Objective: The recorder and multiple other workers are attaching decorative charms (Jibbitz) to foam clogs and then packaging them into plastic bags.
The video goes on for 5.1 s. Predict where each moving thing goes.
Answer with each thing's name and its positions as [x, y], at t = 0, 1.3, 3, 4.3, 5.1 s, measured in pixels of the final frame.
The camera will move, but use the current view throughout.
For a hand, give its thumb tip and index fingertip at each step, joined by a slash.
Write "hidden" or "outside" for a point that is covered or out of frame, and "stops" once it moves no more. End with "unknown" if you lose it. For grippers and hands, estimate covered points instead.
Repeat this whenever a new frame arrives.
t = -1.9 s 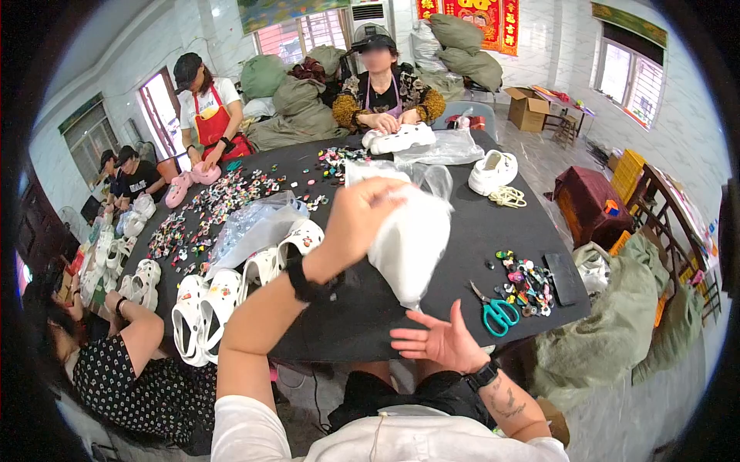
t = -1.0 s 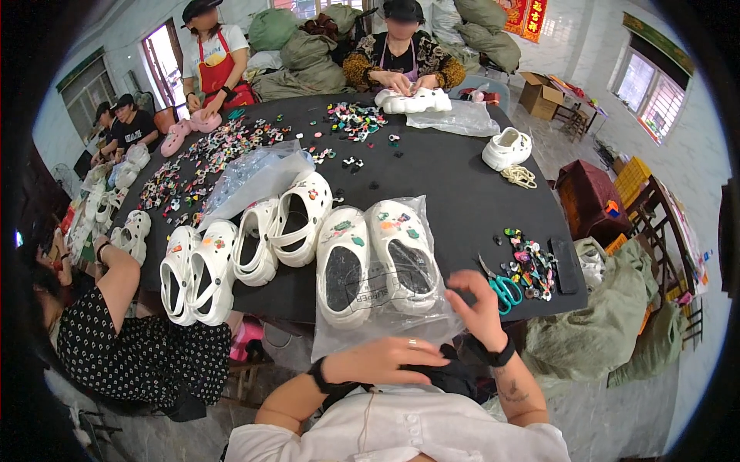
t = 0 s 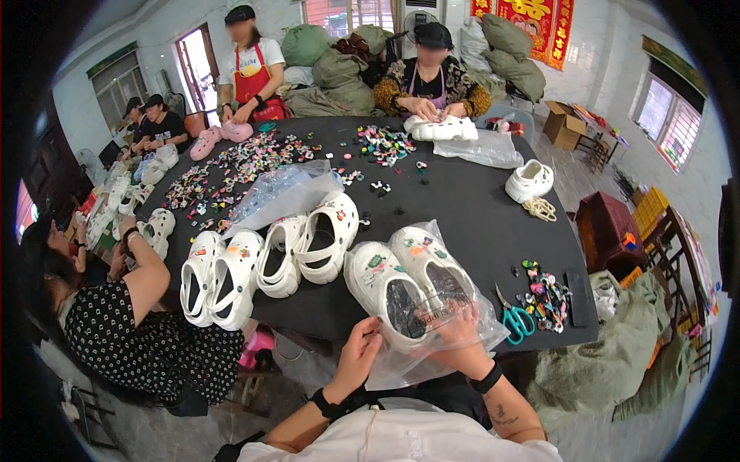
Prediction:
white clog with green charms: [385, 293] [416, 328] [454, 310] [412, 326] [420, 337]
white clog with orange flower charm: [435, 273] [472, 296] [515, 287] [473, 293] [456, 298]
clear plastic bag: [422, 306] [465, 291] [377, 285] [380, 262] [380, 262]
left hand: [378, 338]/[373, 316] [446, 216]/[442, 215] [377, 345]/[398, 331] [349, 306]/[368, 306] [361, 295]/[377, 303]
right hand: [418, 354]/[421, 315] [474, 380]/[472, 380] [493, 403]/[518, 385] [500, 332]/[487, 315] [519, 344]/[516, 329]

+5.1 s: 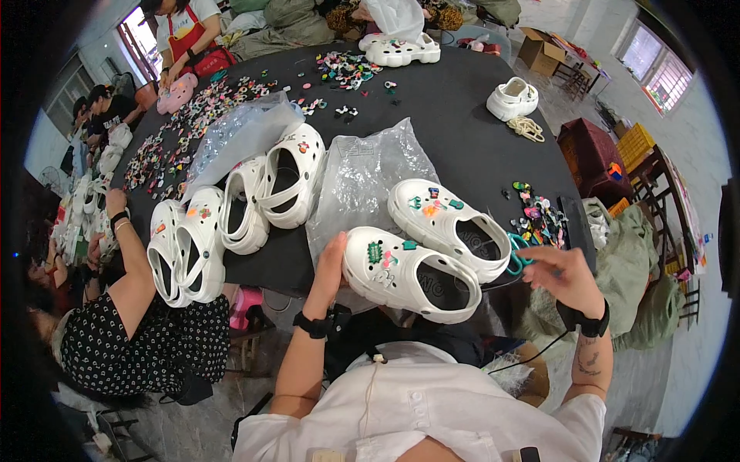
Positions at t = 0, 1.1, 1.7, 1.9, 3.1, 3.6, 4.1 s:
white clog with green charms: [410, 275] [425, 285] [421, 296] [418, 289] [359, 222] stops
white clog with orange flower charm: [449, 229] [437, 216] [438, 223] [437, 217] stops
clear plastic bag: [364, 191] [364, 191] [364, 191] [364, 191] [353, 278] [497, 322] [435, 302]
left hand: [339, 234]/[358, 241] [350, 239]/[365, 238] [391, 301]/[381, 271] [399, 307]/[393, 278] [301, 313]/[301, 288] [430, 338]/[445, 313] [429, 342]/[417, 279]
right hand: [524, 280]/[518, 262] [469, 262]/[474, 252] [470, 268]/[469, 259] [469, 262]/[470, 252] [430, 323]/[436, 234] [493, 310]/[493, 283] [435, 291]/[443, 266]

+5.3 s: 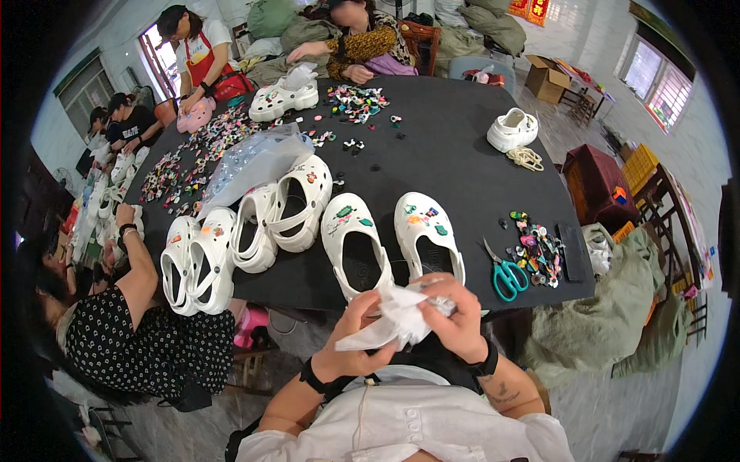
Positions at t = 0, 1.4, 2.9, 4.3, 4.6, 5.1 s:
clear plastic bag: [395, 319] hidden hidden [366, 240] stops
left hand: [400, 350]/[380, 293] [367, 247]/[369, 227] [357, 244]/[378, 218] [354, 244]/[368, 220] [356, 245]/[373, 209] [362, 249]/[380, 219]
right hand: [416, 310]/[422, 296] [388, 309]/[385, 282] stops

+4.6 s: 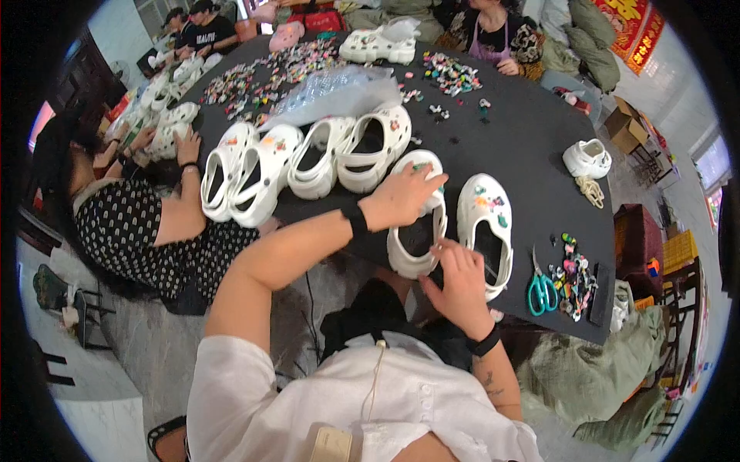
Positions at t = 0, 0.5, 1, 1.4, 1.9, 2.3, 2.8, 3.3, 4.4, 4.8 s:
white clog with green charms: [416, 216] [418, 220] [417, 218] [415, 217] [418, 217] [417, 216] [413, 212] [423, 212] [425, 206] [426, 200]
white clog with orange flower charm: [486, 233] [486, 233] [486, 233] [486, 233] [486, 233] [486, 233] [485, 235] [465, 242] stops
left hand: [416, 207]/[445, 178] [421, 213]/[447, 191] [427, 208]/[440, 195] [425, 209]/[444, 189] [418, 218]/[445, 176] [419, 202]/[443, 187] [416, 210]/[429, 166] [420, 197]/[442, 175] [452, 244]/[430, 216] [443, 239]/[434, 224]
right hand: [429, 279]/[437, 250] [429, 282]/[437, 254] [427, 281]/[437, 255] [429, 281]/[437, 254] [428, 282]/[438, 254] [425, 281]/[434, 255] [475, 288]/[484, 273] [486, 273]/[486, 263] [511, 261]/[495, 267] unknown

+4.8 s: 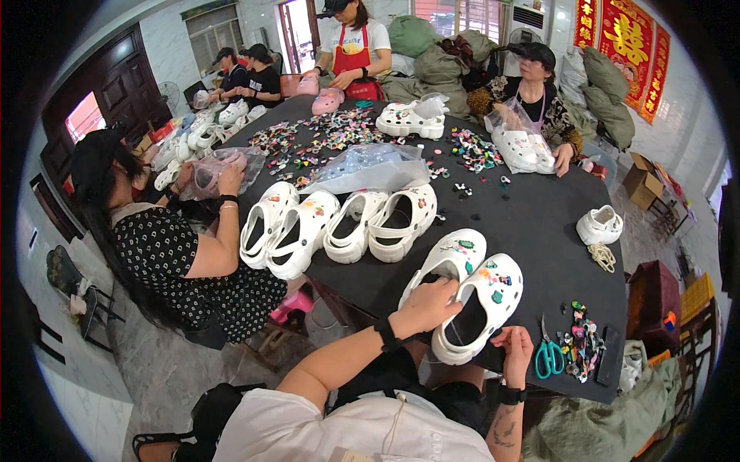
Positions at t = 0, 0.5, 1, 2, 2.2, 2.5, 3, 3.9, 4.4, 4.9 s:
white clog with green charms: [445, 271] [321, 205] [274, 175] [288, 175] [274, 184] [279, 193] [276, 186] stops
white clog with orange flower charm: [479, 308] [376, 236] [312, 192] [331, 180] [312, 189] [320, 196] stops
bagged pair of blue clogs: [370, 169] [370, 169] [370, 169] [370, 169] [370, 169] [370, 169] [395, 167] [415, 133] [502, 165] [493, 274]
left hand: [458, 306]/[451, 293] [328, 248]/[330, 236] [288, 194]/[283, 195] [303, 178]/[294, 180] [292, 185]/[280, 182] [308, 180]/[286, 176] [396, 183]/[385, 147] [390, 111]/[386, 115] [459, 130]/[459, 129] [460, 296]/[465, 293]

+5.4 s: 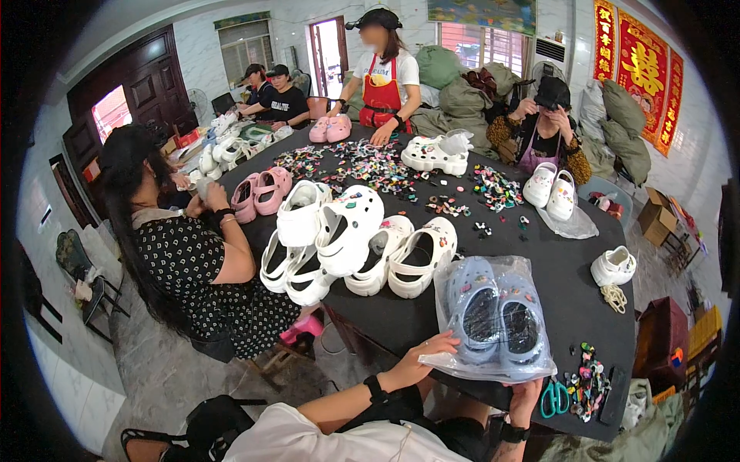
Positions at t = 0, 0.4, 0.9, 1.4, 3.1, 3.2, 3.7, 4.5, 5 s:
white clog with green charms: [303, 213] [303, 213] [311, 204] [338, 195] [466, 319] [466, 316] [468, 331] stops
white clog with orange flower charm: [348, 230] [348, 230] [351, 229] [379, 239] [485, 366] [485, 364] [496, 369] [514, 359] [510, 359]
bagged pair of blue clogs: [494, 318] [492, 324] [493, 328] [490, 329] [582, 305] stops
left hand: [442, 359]/[453, 352] [396, 305]/[408, 283] [330, 225]/[308, 204] [341, 219]/[338, 206] [487, 352]/[483, 332] [490, 351]/[482, 331] [487, 389]/[479, 359] [470, 375]/[468, 349] [435, 381]/[442, 362]
right hand: [527, 378]/[536, 359] [544, 373]/[530, 358] [533, 382]/[519, 378] [504, 381]/[533, 351] [517, 377]/[542, 340] [492, 390]/[524, 352] [516, 384]/[522, 365] [505, 367]/[510, 354] [523, 374]/[524, 357]

